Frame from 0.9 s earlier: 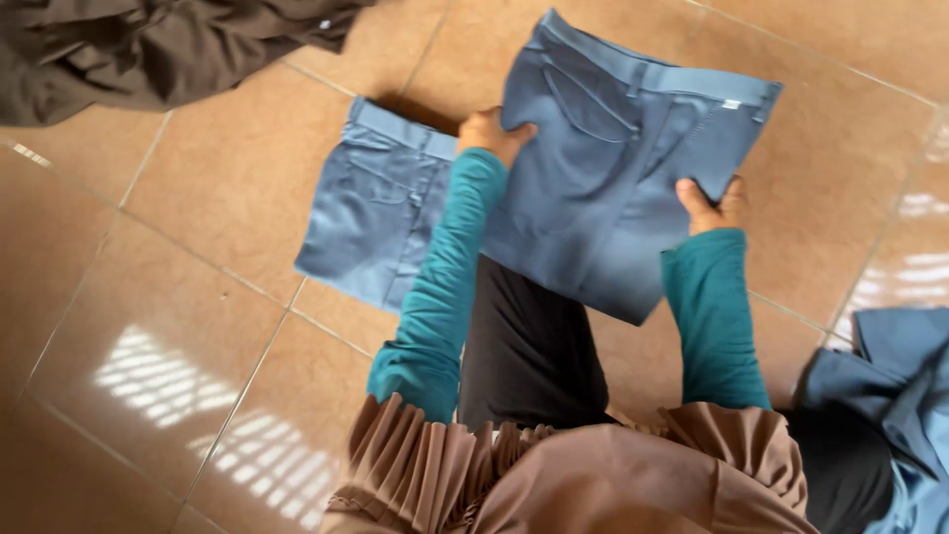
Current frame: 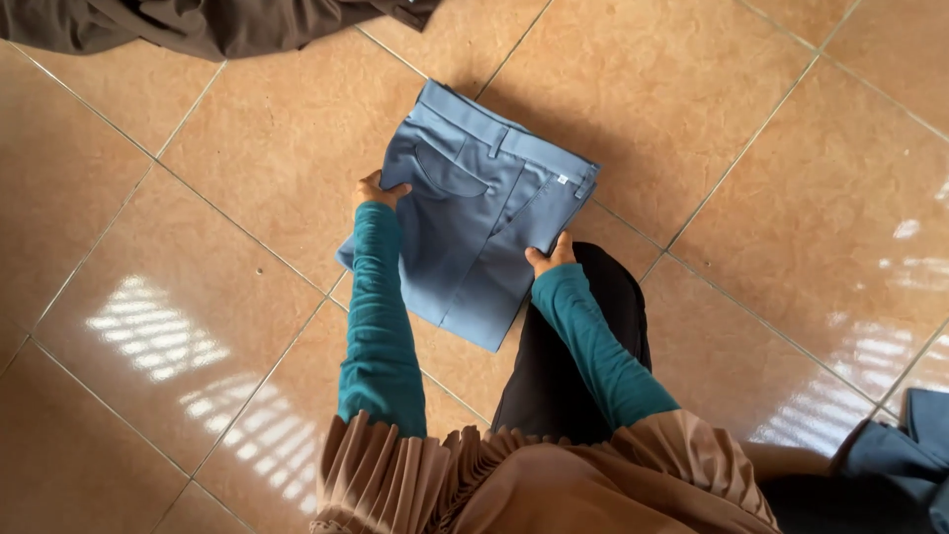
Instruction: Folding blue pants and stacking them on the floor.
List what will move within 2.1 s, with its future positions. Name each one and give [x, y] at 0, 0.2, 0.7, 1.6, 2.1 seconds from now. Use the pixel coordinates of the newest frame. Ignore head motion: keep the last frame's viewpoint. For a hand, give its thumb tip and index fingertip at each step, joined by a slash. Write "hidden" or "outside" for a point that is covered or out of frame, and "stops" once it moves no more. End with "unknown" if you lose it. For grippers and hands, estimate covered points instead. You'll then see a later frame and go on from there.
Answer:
left hand: [415, 187]/[387, 170] [407, 191]/[365, 150] [535, 184]/[519, 153] [536, 190]/[522, 157] [546, 191]/[535, 158]
right hand: [529, 245]/[564, 231] [545, 245]/[571, 224] [547, 161]/[554, 133] [541, 171]/[554, 136] [548, 175]/[566, 139]

